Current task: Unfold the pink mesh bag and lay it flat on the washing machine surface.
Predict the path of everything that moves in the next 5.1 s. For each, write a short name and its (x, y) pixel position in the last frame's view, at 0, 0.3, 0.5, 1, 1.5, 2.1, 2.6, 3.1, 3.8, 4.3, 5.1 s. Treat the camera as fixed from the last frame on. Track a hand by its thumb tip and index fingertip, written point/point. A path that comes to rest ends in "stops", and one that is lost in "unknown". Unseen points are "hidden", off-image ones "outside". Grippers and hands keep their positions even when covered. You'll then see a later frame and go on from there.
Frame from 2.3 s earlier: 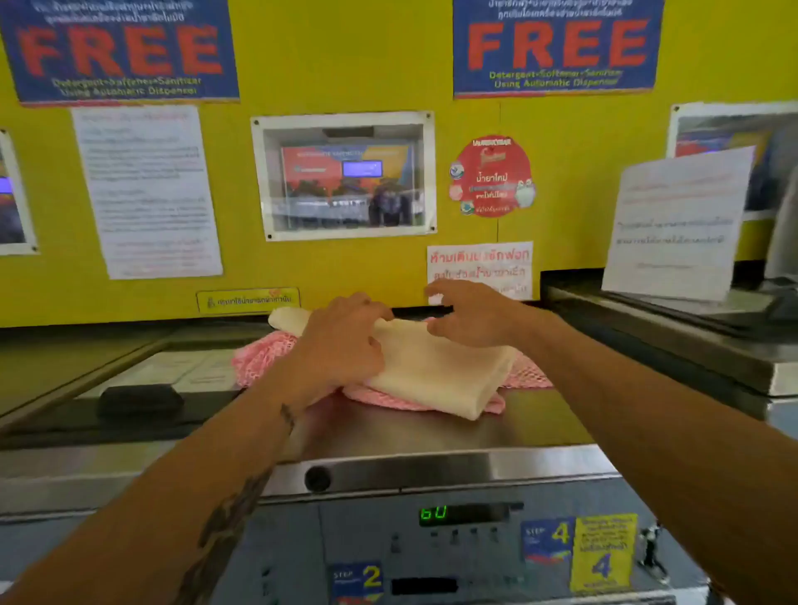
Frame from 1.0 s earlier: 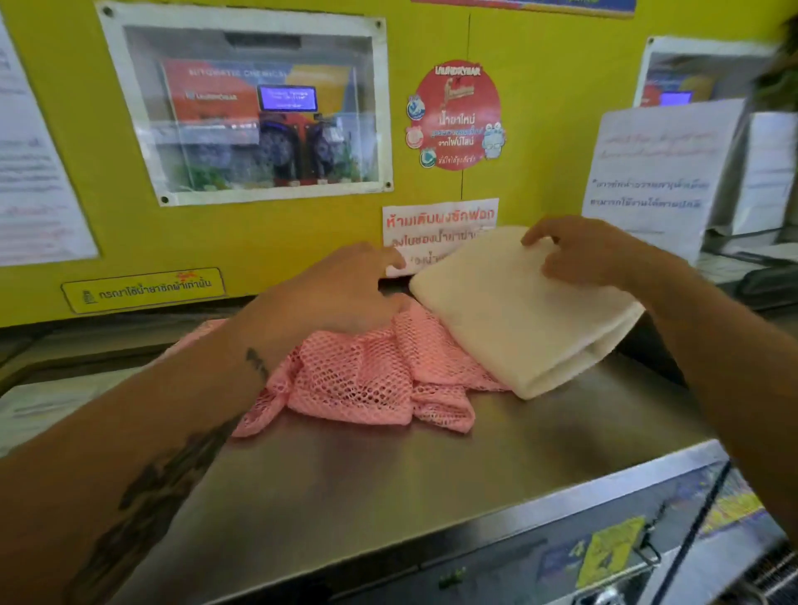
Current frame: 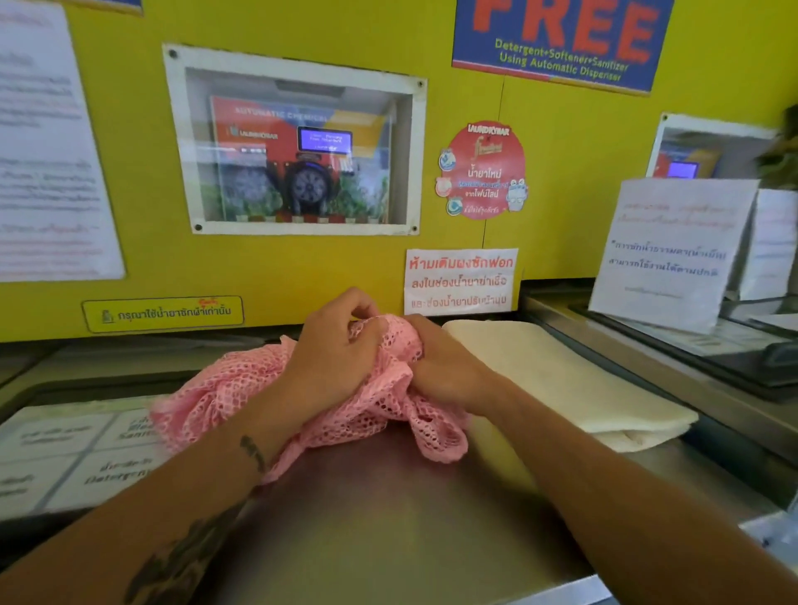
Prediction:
pink mesh bag with white zipper tab: (393, 393) (422, 353) (502, 284) (530, 344) stops
pink mesh bag: (224, 397) (224, 397) (224, 397) (262, 418) (268, 401) (277, 344) (290, 357) (284, 347) (326, 374) (323, 390) (275, 391)
left hand: (382, 314)/(378, 316) (389, 368)/(386, 314) (386, 333)/(380, 304) (333, 343)/(345, 343) (286, 412)/(301, 361) (232, 308)/(244, 290) (207, 352)/(211, 303) (187, 311)/(202, 279) (223, 294)/(235, 285) (284, 410)/(308, 374) (296, 404)/(265, 375)
right hand: (388, 366)/(384, 335) (454, 326)/(441, 301) (559, 246)/(555, 217) (489, 336)/(487, 292) (320, 376)/(307, 356) (416, 313)/(406, 289) (413, 323)/(397, 302) (430, 319)/(411, 309) (414, 313)/(415, 331) (374, 348)/(386, 362) (373, 376)/(379, 348)

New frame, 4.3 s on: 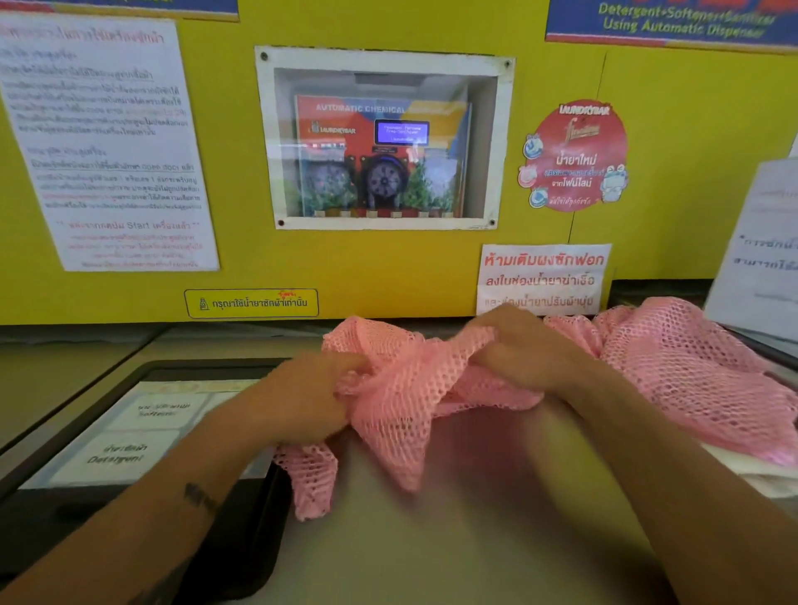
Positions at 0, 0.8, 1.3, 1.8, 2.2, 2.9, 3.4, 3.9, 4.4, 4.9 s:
pink mesh bag: (399, 393) (350, 388) (311, 379) (340, 377) (362, 442) (309, 415) (276, 404) (319, 422) (341, 452) (279, 465)
left hand: (358, 407)/(381, 373) (369, 402)/(338, 368) (354, 379)/(349, 366) (314, 374)/(338, 379) (302, 366)/(305, 357) (339, 386)/(313, 366) (338, 392)/(339, 390) (343, 392)/(352, 391) (214, 429)/(186, 378) (116, 398)/(114, 399)
right hand: (452, 352)/(462, 367) (447, 379)/(451, 349) (435, 416)/(422, 379) (458, 381)/(440, 385) (492, 325)/(481, 324) (419, 379)/(439, 389) (460, 359)/(456, 360) (446, 426)/(422, 406) (340, 463)/(308, 415) (245, 363)/(225, 360)

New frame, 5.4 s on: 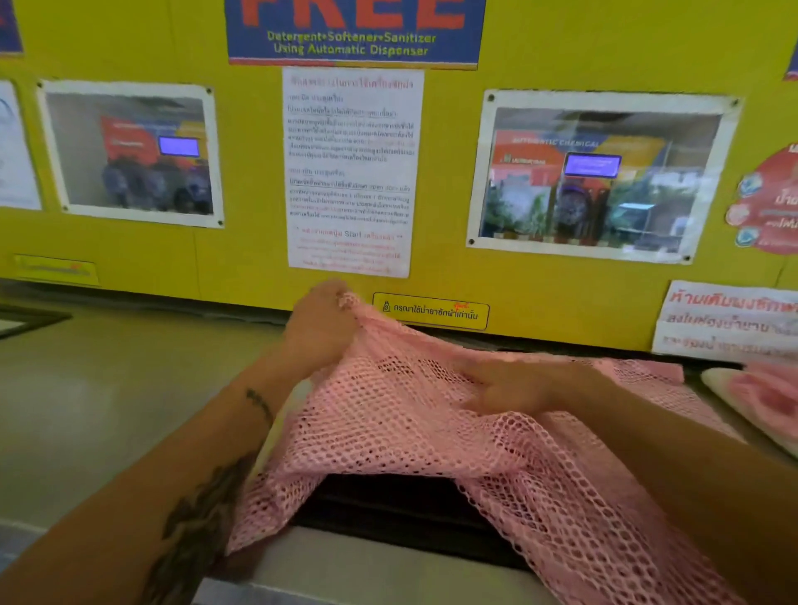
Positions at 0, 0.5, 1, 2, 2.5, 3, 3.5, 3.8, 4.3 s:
pink mesh bag with white zipper tab: (771, 389) (771, 389) (771, 389) (771, 389) (771, 389) (771, 389) (771, 389) (771, 389) outside
pink mesh bag: (461, 430) (458, 431) (450, 433) (514, 446) (488, 458) (473, 490) stops
left hand: (342, 318)/(355, 309) (364, 365)/(365, 329) (346, 374)/(328, 343) (298, 433)/(338, 412) (273, 421)/(266, 446) (409, 410)/(401, 390) (453, 416)/(420, 390) (455, 427)/(429, 406) (779, 406)/(766, 386)
right hand: (446, 406)/(442, 368) (443, 371)/(429, 331) (404, 394)/(402, 374) (462, 487)/(444, 461) (482, 410)/(463, 410) (452, 452)/(446, 396) (624, 498)/(592, 429) (649, 517)/(618, 439) outside

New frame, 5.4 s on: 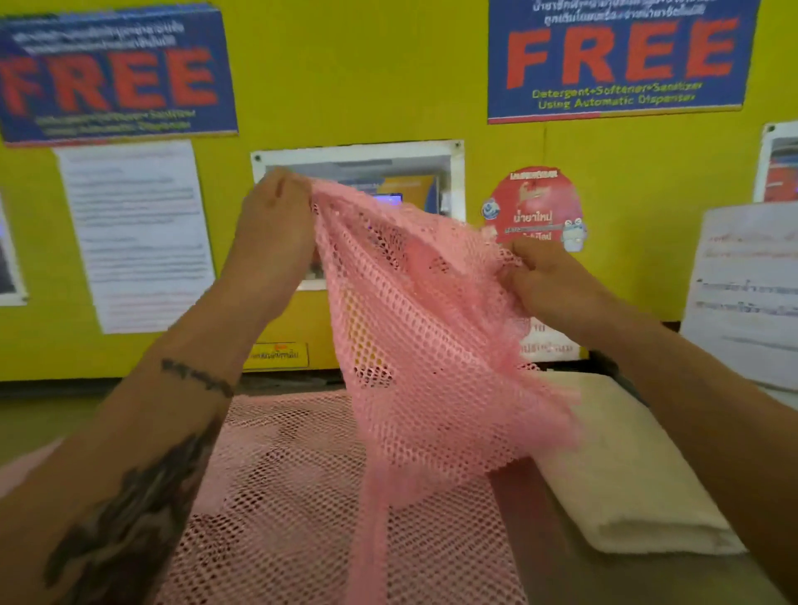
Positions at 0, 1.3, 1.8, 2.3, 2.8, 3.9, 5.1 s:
pink mesh bag with white zipper tab: (436, 337) (464, 468) (271, 326) (320, 491) (308, 480) (354, 515) outside
left hand: (293, 179)/(320, 192) (441, 381)/(490, 364) (178, 252)/(219, 230) (354, 496)/(355, 483) (308, 512)/(293, 524) (369, 413)/(376, 393) outside
right hand: (503, 270)/(486, 269) (536, 374)/(522, 379) (387, 305)/(377, 309) (396, 407)/(378, 416) (405, 341)/(399, 321) (460, 416)/(455, 411) (432, 592)/(412, 568)

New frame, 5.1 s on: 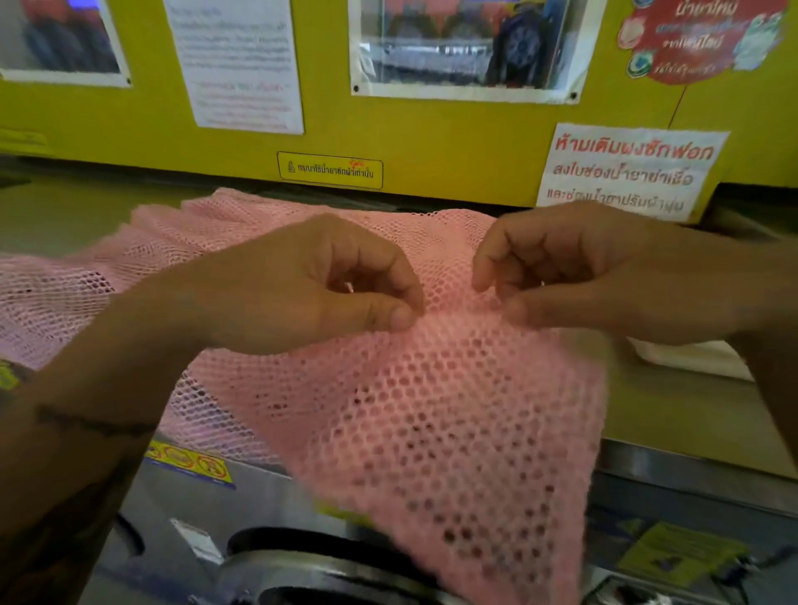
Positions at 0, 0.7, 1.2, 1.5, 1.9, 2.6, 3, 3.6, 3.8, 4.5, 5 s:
pink mesh bag with white zipper tab: (399, 374) (316, 315) (285, 281) (256, 274) (215, 295) (272, 319) (272, 319) (272, 319) (272, 319) (255, 323) (234, 293)
left hand: (422, 324)/(422, 326) (264, 270)/(278, 272) (141, 223)/(124, 233) (119, 198)/(130, 207) outside (94, 263)/(116, 235) (193, 243)/(202, 227) (300, 207)/(312, 196) (429, 284)/(415, 234) (490, 292)/(469, 226) (370, 299)/(393, 172)
right hand: (491, 314)/(474, 301) (407, 210)/(389, 213) (236, 168)/(235, 178) (232, 181)/(237, 184) (243, 186)/(257, 186) (225, 238)/(258, 226) (264, 240)/(300, 220) (412, 217)/(398, 199) (474, 233)/(427, 212) (477, 263)/(425, 224) (431, 188)/(389, 132)

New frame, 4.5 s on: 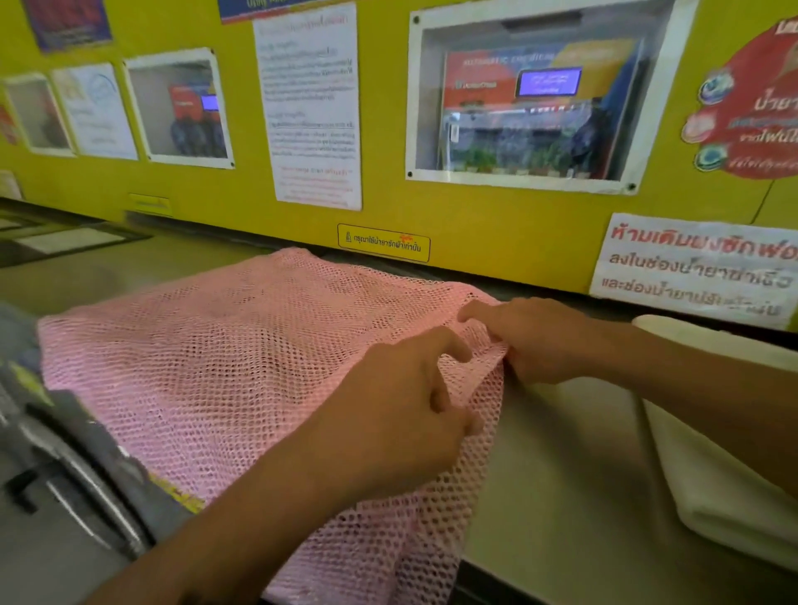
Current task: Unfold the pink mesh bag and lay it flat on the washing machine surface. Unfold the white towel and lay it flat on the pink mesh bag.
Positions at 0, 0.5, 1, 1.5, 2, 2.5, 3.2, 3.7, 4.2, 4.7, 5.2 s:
white towel-like laundry bag: (729, 449) (729, 449) (729, 449) (729, 449) (729, 449) (729, 449) (729, 449) (593, 412) (623, 431) (564, 380) (481, 380)
pink mesh bag with white zipper tab: (287, 387) (269, 359) (246, 339) (223, 347) (223, 357) stops
left hand: (492, 415)/(479, 337) (365, 405)/(400, 282) (114, 267)/(138, 219) (118, 267)/(140, 234) (175, 304)/(188, 282) (162, 280)/(175, 272) (478, 273)/(497, 275) (530, 339)/(540, 333) (522, 360)/(539, 352) (411, 196)/(434, 196) (417, 265)/(426, 255)
right hand: (506, 358)/(454, 312) (460, 279)/(420, 227) (291, 203)/(240, 165) (232, 228)/(220, 204) (210, 297)/(246, 275) (224, 299)/(226, 270) (638, 332)/(644, 301) (605, 351)/(636, 352) (651, 352)/(637, 306) (541, 301)/(526, 283) (516, 386)/(474, 351)

